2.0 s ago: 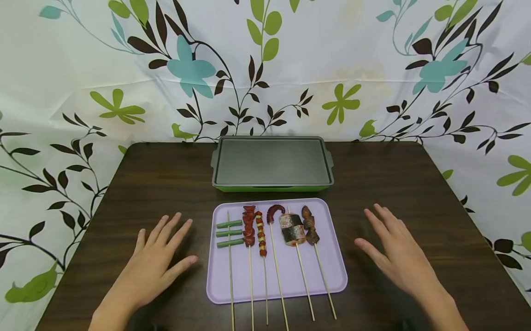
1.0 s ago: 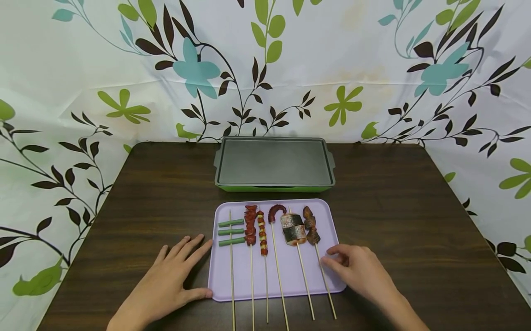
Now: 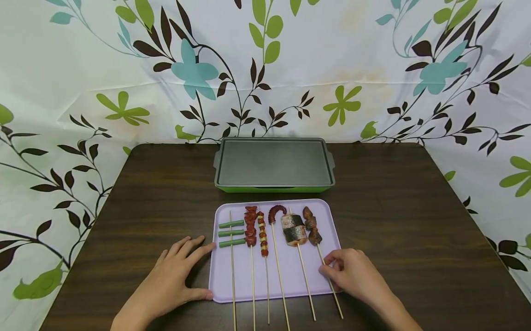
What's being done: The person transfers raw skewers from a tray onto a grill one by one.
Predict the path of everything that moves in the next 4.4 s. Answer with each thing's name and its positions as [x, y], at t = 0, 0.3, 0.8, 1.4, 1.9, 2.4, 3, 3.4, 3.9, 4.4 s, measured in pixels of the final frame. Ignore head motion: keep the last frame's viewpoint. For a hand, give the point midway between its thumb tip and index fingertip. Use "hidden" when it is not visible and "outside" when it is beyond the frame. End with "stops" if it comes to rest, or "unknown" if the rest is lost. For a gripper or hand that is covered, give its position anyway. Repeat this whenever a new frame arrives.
brown meat skewer: [314, 236] [315, 238] [322, 231] [331, 198] [329, 171] [323, 160] stops
right hand: [322, 274] [323, 275] [330, 268] [338, 236] [334, 202] [328, 186] stops

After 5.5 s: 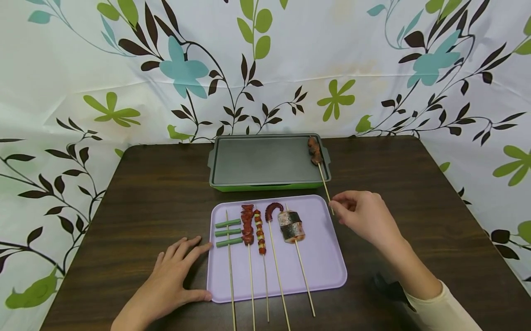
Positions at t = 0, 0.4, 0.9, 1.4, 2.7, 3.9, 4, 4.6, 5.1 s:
fish piece skewer: [294, 234] [294, 234] [294, 234] [293, 233] [298, 234] [302, 197] [302, 188] [303, 166] [301, 163]
right hand: [332, 206] [314, 247] [302, 271] [300, 276] [310, 276] [312, 238] [311, 228] [307, 198] [305, 191]

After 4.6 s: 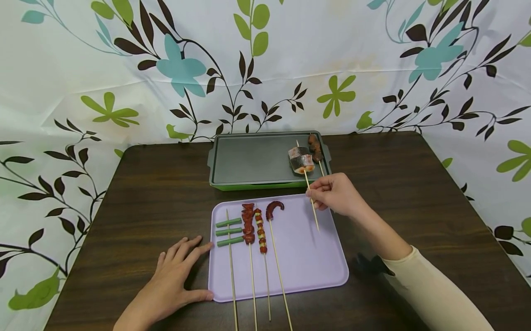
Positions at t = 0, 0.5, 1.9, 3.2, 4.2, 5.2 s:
right hand: [307, 197] [305, 189] [305, 184] [308, 196] [286, 256] [276, 278]

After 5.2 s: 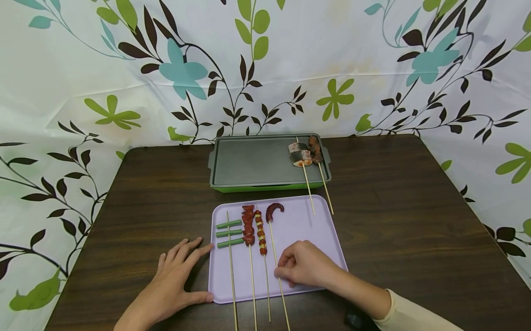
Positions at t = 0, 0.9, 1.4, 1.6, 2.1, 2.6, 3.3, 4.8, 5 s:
curved octopus tentacle skewer: [270, 218] [268, 220] [267, 219] [264, 214] [269, 185] [281, 156] [280, 147] stops
right hand: [276, 279] [281, 280] [283, 282] [281, 280] [282, 246] [288, 208] [285, 188] [285, 187] [285, 193]

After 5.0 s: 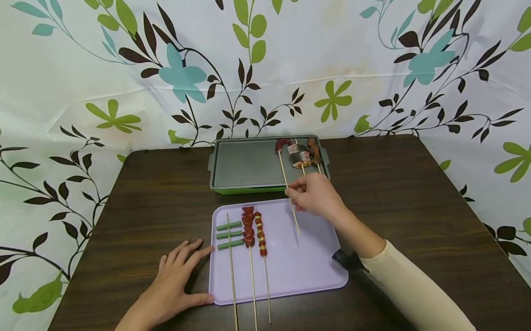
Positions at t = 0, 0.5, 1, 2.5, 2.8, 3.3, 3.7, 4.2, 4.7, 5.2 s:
red and yellow chunk skewer: [262, 244] [262, 244] [262, 244] [262, 244] [264, 243] [264, 243] [266, 243] [265, 239] [264, 227] [274, 192]
right hand: [284, 194] [279, 215] [272, 242] [265, 284] [267, 284] [270, 284] [272, 283] [273, 281] [272, 268] [278, 232]

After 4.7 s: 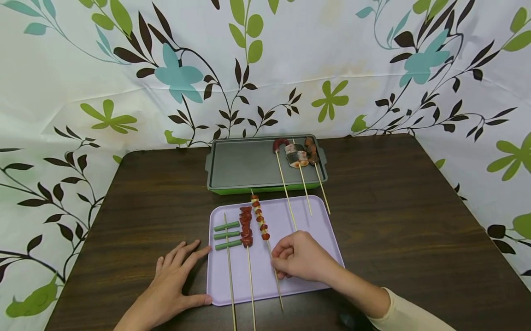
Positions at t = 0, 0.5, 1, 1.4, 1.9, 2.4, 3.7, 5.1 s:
red and yellow chunk skewer: [262, 227] [272, 193] [272, 174] [273, 169] [271, 166] stops
right hand: [270, 268] [276, 232] [275, 207] [273, 196] [272, 192] [271, 194] [275, 204] [261, 283]

